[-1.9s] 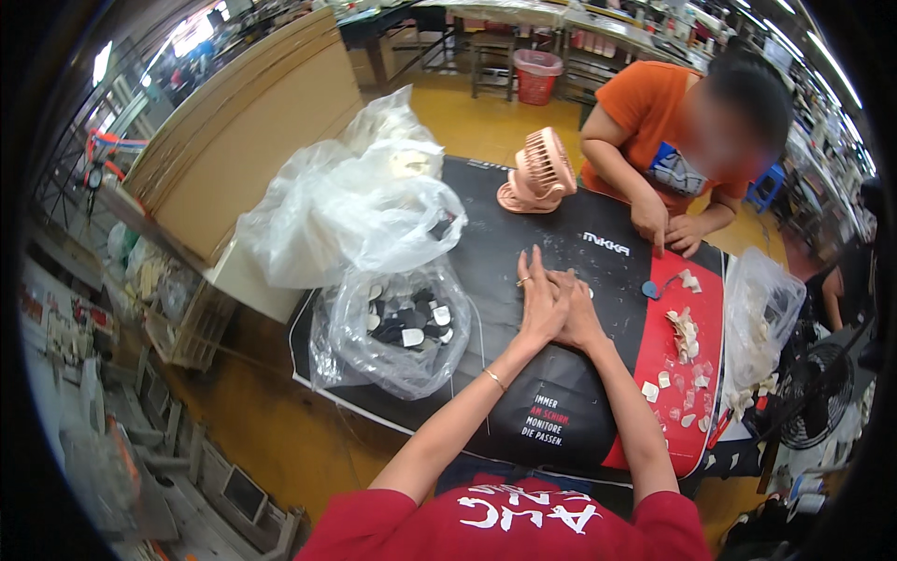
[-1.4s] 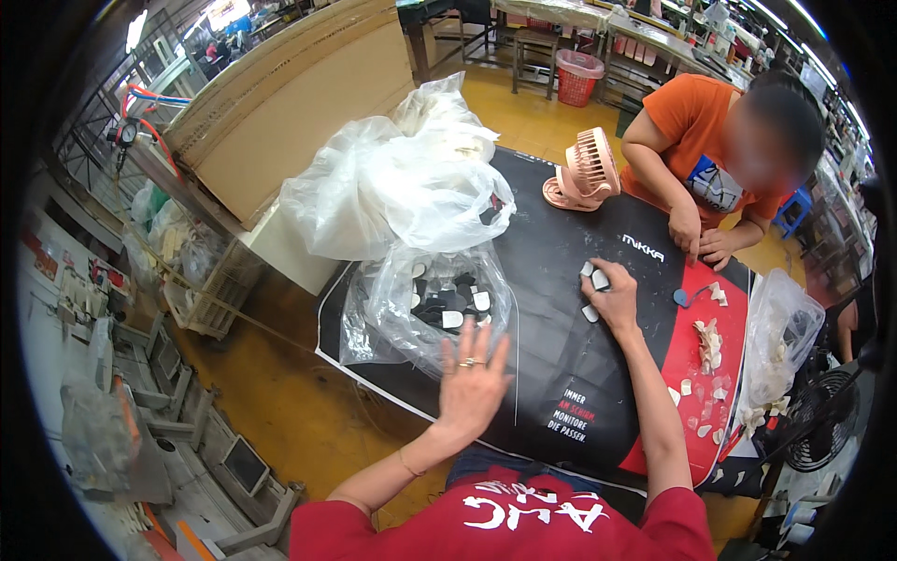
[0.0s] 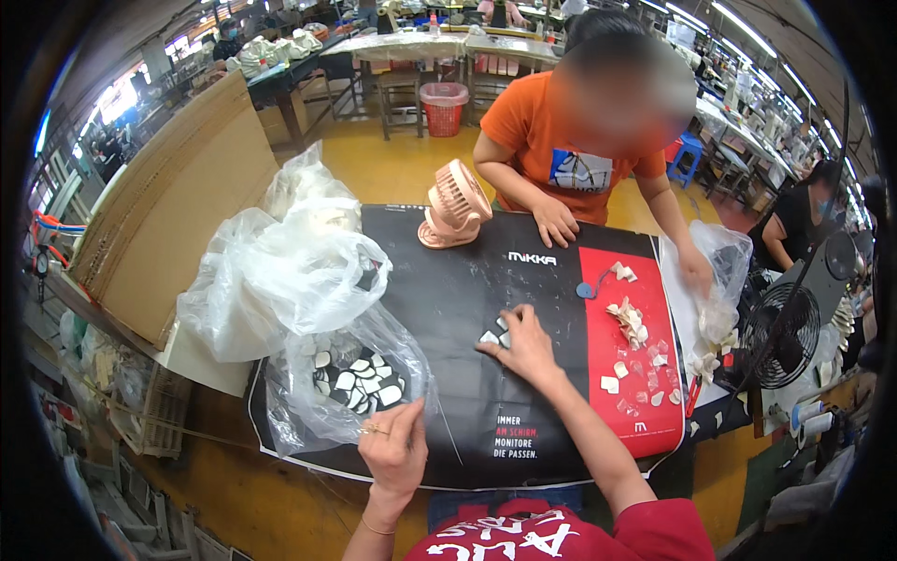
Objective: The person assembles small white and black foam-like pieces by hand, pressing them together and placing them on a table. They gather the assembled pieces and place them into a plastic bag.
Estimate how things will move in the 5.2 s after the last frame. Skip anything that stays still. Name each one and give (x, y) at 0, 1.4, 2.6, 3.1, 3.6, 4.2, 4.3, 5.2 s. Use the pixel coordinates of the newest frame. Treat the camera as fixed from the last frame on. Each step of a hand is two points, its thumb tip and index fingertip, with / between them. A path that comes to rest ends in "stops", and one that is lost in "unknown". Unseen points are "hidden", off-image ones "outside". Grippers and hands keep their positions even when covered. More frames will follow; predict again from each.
clear plastic bag of black and white pieces: (350, 381) (352, 385) (349, 371) (460, 335) (386, 375) (471, 361) (471, 359) (444, 329)
left hand: (416, 414)/(418, 402) (335, 400)/(306, 383) (279, 411)/(260, 391) (266, 272)/(288, 250) (106, 346)/(126, 265) (388, 313)/(352, 231) (389, 290)/(382, 236) (325, 199)/(354, 195)
right hand: (481, 347)/(505, 313) (386, 360)/(386, 343) (453, 286)/(444, 277) (628, 186)/(618, 157) (436, 378)/(420, 293) (555, 296)/(548, 234) (558, 278)/(550, 232) (527, 175)/(522, 170)

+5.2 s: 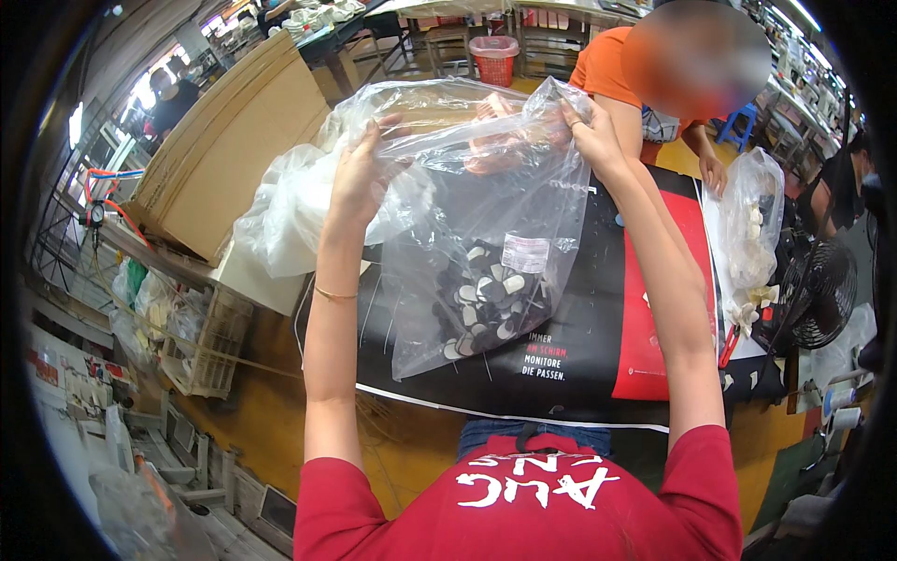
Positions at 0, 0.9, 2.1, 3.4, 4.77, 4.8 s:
clear plastic bag of black and white pieces: (484, 245) (522, 342) (544, 310) stops
left hand: (370, 121)/(397, 118) (603, 448)/(619, 422) (580, 396)/(556, 292) (529, 380)/(531, 334) (549, 381)/(548, 345) (549, 379)/(547, 343)
right hand: (560, 102)/(556, 99) (598, 313)/(600, 302) (576, 368)/(585, 335) (743, 271)/(744, 280) (732, 292)/(736, 274) (733, 290)/(739, 271)

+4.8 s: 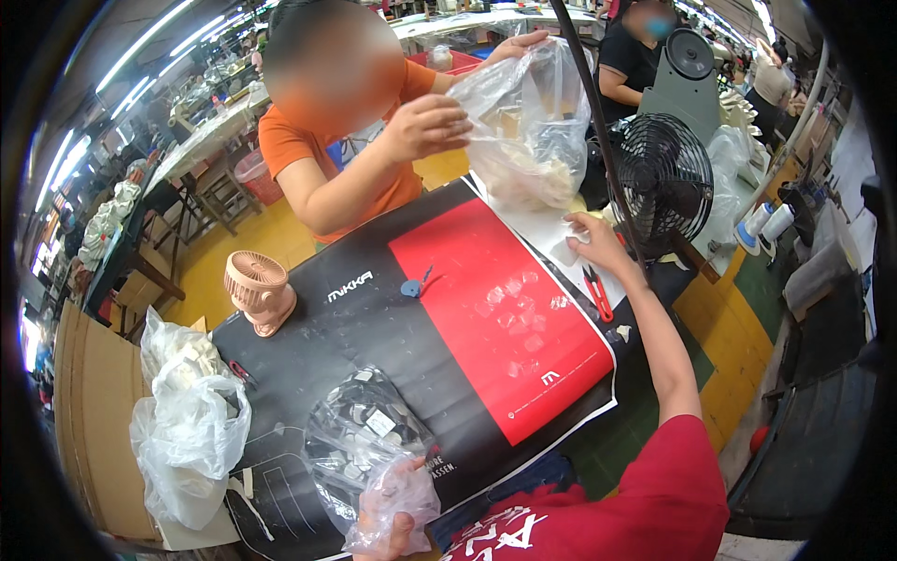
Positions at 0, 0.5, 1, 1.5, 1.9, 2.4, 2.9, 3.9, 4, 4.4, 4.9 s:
clear plastic bag of black and white pieces: (370, 453) (372, 451) (373, 450) (356, 475) (345, 506) (334, 524) (388, 491) (379, 463) (374, 458) (380, 457) (373, 468)
white paper slip: hidden (561, 243) (564, 279) (508, 316) (501, 471) (355, 516) (332, 469) (356, 450) hidden hidden hidden
left hand: (405, 519)/(405, 465) (407, 511)/(401, 464) (422, 515)/(392, 451) (311, 560)/(233, 502) outside/(254, 517) outside/(257, 509) (405, 530)/(374, 512) (442, 541)/(405, 482) (438, 499)/(378, 450) (432, 499)/(409, 476) (375, 536)/(380, 478)
right hand: (570, 242)/(564, 221) (553, 255)/(560, 236) (572, 287)/(564, 283) (519, 317)/(529, 325) (488, 481)/(475, 469) (432, 493)/(380, 455) (500, 437)/(483, 282) (421, 420)/(417, 408) (424, 431)/(414, 404) (402, 555)/(377, 543) (409, 513)/(371, 487)

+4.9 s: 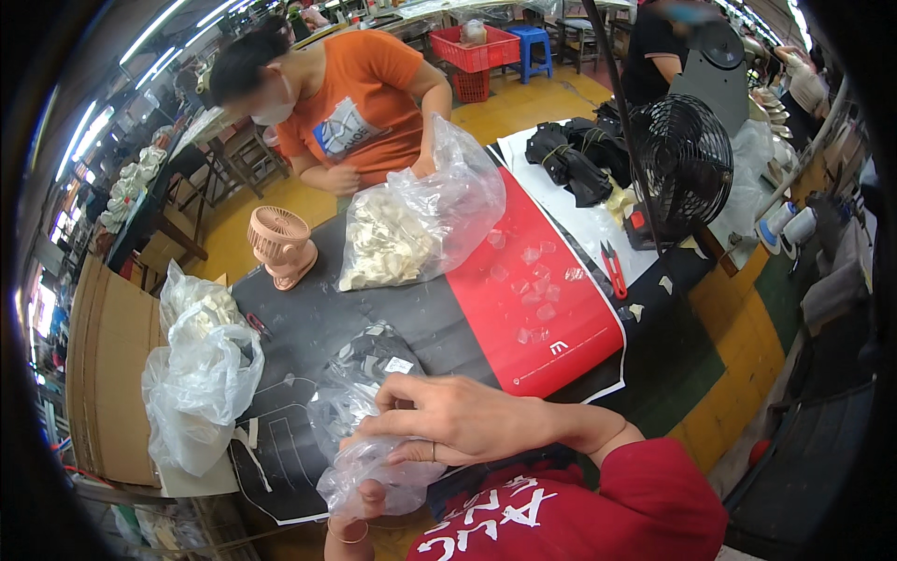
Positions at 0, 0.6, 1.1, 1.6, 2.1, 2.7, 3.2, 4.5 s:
clear plastic bag of black and white pieces: (373, 414) (358, 420) (348, 421) (349, 422) (352, 422) (355, 424) (356, 421) (352, 432)
red thread snips: (614, 269) (607, 259) (615, 236) stops
pile of clear plastic film scraps: (534, 285) (534, 285) (534, 285) (523, 267) (518, 281) (488, 269) (492, 268) (506, 202)
left hand: (365, 481)/(380, 427) (266, 446)/(296, 422) (243, 457)/(267, 428) (243, 454)/(269, 426) (241, 454)/(269, 426) (270, 470)/(280, 448) (283, 466)/(310, 435) (308, 470)/(342, 433)
right hand: (402, 463)/(368, 433) (557, 283)/(589, 258) (571, 247)/(601, 226) (472, 235)/(491, 217) (621, 281)/(630, 270) (476, 267)/(498, 237) (448, 290)/(483, 239) (491, 207)/(502, 181)

